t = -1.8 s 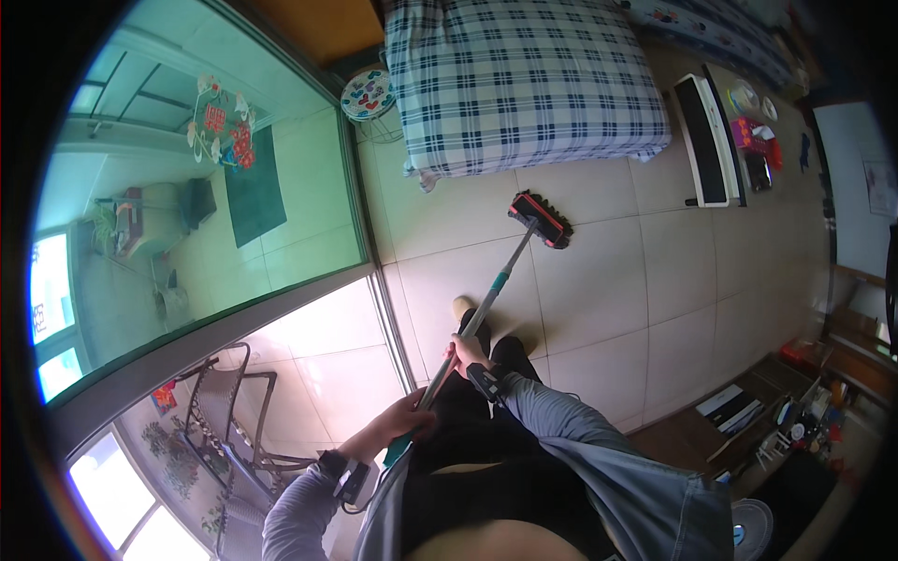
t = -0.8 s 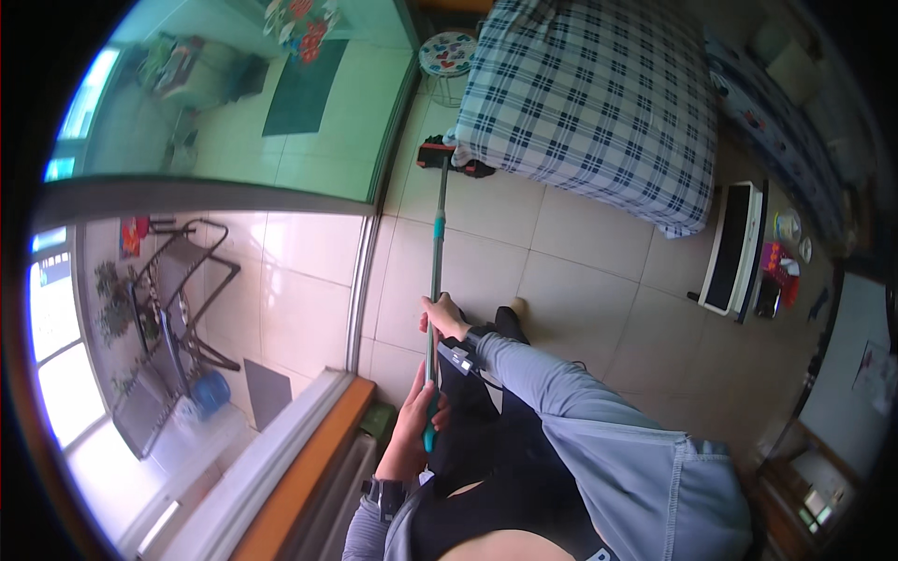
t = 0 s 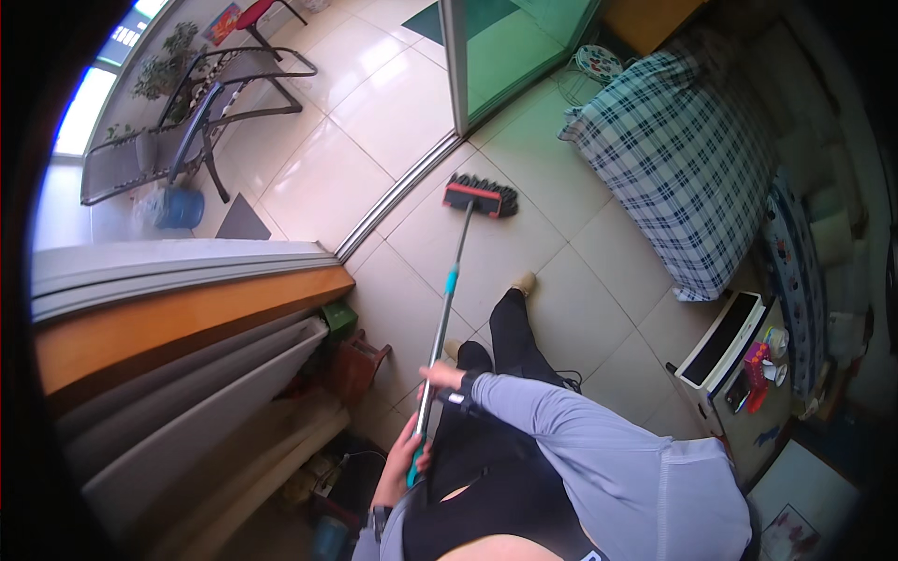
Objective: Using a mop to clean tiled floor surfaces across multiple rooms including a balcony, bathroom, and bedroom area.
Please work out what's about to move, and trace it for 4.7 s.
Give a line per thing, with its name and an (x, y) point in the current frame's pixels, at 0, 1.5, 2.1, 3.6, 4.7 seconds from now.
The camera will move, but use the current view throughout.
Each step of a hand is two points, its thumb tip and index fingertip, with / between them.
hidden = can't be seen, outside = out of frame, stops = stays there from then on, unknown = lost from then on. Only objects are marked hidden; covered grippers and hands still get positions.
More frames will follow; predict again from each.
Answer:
mop with teal-trimmed metal handle and red-black head: (452, 280) (512, 144) (382, 337) (502, 374) (478, 466)
left hand: (420, 437)/(417, 416) (477, 257)/(470, 240) (420, 479)/(409, 461) (503, 502)/(492, 481) outside/(517, 552)
right hand: (418, 369)/(419, 383) (490, 197)/(485, 213) (399, 397)/(403, 401) (491, 403)/(492, 405) (499, 514)/(508, 517)

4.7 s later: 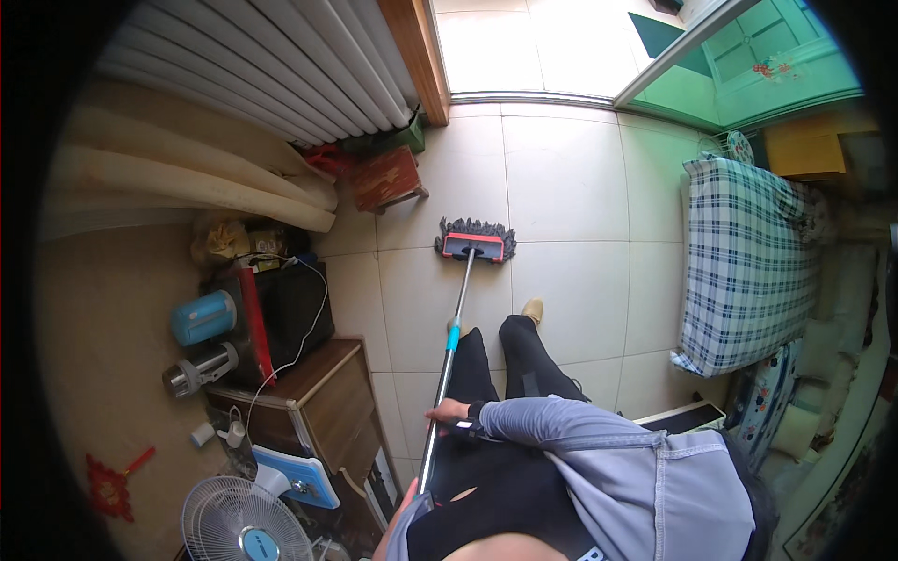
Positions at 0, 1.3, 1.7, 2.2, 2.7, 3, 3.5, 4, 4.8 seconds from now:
mop with teal-trimmed metal handle and red-black head: (453, 337) (425, 363) (377, 326) (410, 327) (378, 294) (367, 361) (413, 432) (487, 318) (530, 377)
left hand: (427, 496)/(414, 471) (451, 499)/(440, 478) (432, 443)/(421, 428) (455, 473)/(444, 454) (429, 419)/(418, 402) (428, 475)/(417, 459) (456, 549)/(441, 532) (508, 457)/(490, 432) (500, 501)/(490, 478)
right hand: (424, 412)/(430, 422) (432, 426)/(438, 435) (403, 384)/(411, 387) (429, 405)/(436, 415) (403, 355)/(412, 359) (399, 414)/(407, 417) (429, 491)/(440, 493) (472, 372)/(477, 381) (493, 415)/(496, 423)

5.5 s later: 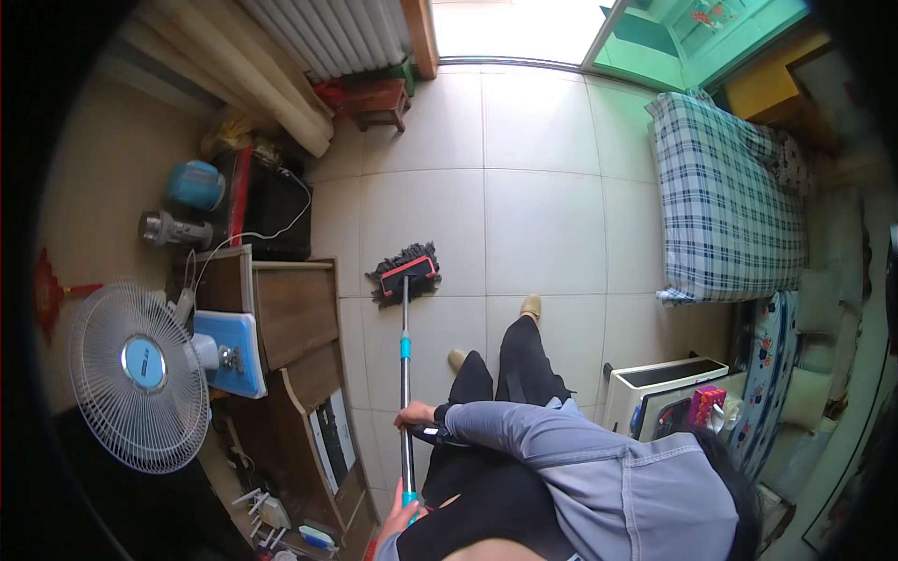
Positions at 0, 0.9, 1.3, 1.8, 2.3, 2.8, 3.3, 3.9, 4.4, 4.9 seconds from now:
mop with teal-trimmed metal handle and red-black head: (406, 348) (513, 219) (509, 201) (510, 240) (520, 156) (507, 238) (512, 178) (503, 148) (509, 155) (511, 164)
left hand: (414, 501)/(399, 480) (515, 373)/(493, 348) (518, 342)/(497, 319) (508, 394)/(487, 368) (540, 277)/(515, 261) (503, 401)/(484, 373) (486, 349)/(478, 320) (505, 257)/(499, 247) (490, 277)/(488, 294) (478, 300)/(477, 320)
right hand: (394, 424)/(400, 427) (490, 292)/(494, 303) (492, 267)/(493, 283) (484, 311)/(488, 323) (506, 218)/(508, 233) (483, 309)/(484, 317) (493, 249)/(498, 253) (497, 207)/(498, 214) (501, 221)/(501, 232) (495, 235)/(506, 238)

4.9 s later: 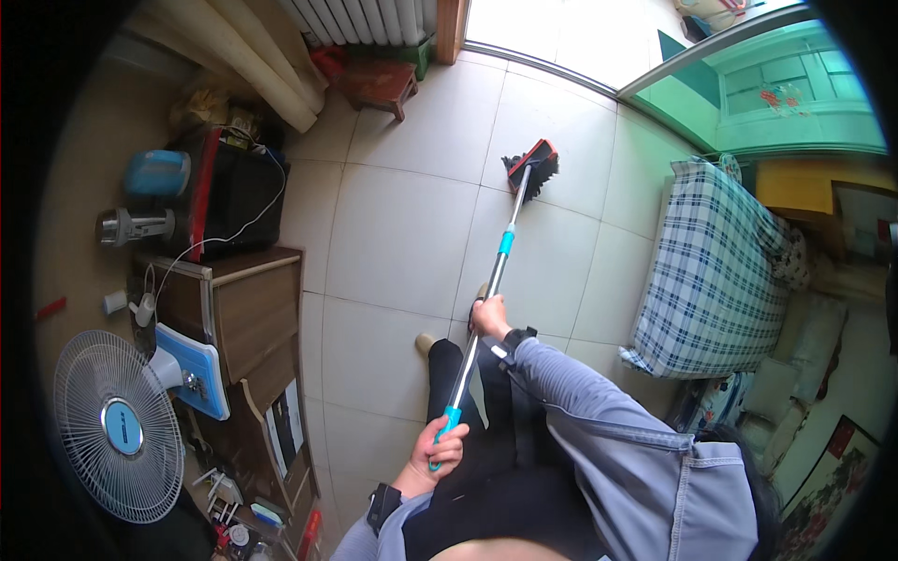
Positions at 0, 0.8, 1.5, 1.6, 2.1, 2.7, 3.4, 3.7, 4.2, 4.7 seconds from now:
mop with teal-trimmed metal handle and red-black head: (507, 243) (504, 244) (531, 178) (528, 185) (448, 280) (619, 192) (476, 359) (509, 392) (631, 424) (648, 428)
left hand: (443, 419)/(440, 439) (455, 415)/(450, 434) (494, 327)/(479, 300) (488, 336)/(475, 310) (391, 474)/(380, 432) (582, 301)/(567, 269) (342, 474)/(352, 431) (372, 484)/(387, 437) (580, 464)/(586, 436) (611, 446)/(606, 434)
right hand: (470, 303)/(481, 305) (476, 300)/(489, 303) (492, 235)/(493, 247) (489, 243)/(490, 255) (402, 363)/(400, 373) (572, 222)/(563, 232) (386, 379)/(379, 392) (422, 384)/(410, 392) (581, 402)/(583, 400) (607, 407)/(595, 408)

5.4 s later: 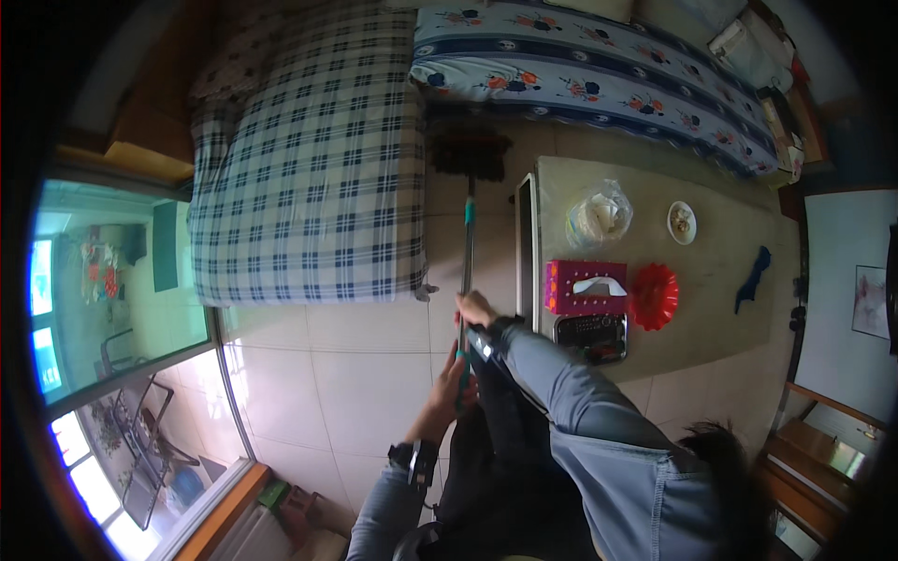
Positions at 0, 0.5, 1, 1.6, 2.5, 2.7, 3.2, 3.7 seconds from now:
mop with teal-trimmed metal handle and red-black head: (469, 213) (467, 239) (455, 230) (459, 284) (478, 449) (500, 382) (528, 411) (495, 538)
left hand: (461, 359)/(458, 344) (440, 405)/(437, 389) (426, 406)/(426, 392) (461, 442)/(457, 423) outside/(474, 560) (500, 515)/(494, 498) (514, 539)/(509, 523) outside
right hand: (455, 291)/(458, 315) (440, 334)/(441, 362) (422, 338)/(430, 362) (450, 352)/(452, 365) (467, 505)/(474, 505) (485, 428)/(492, 428) (504, 450)/(509, 447) outside

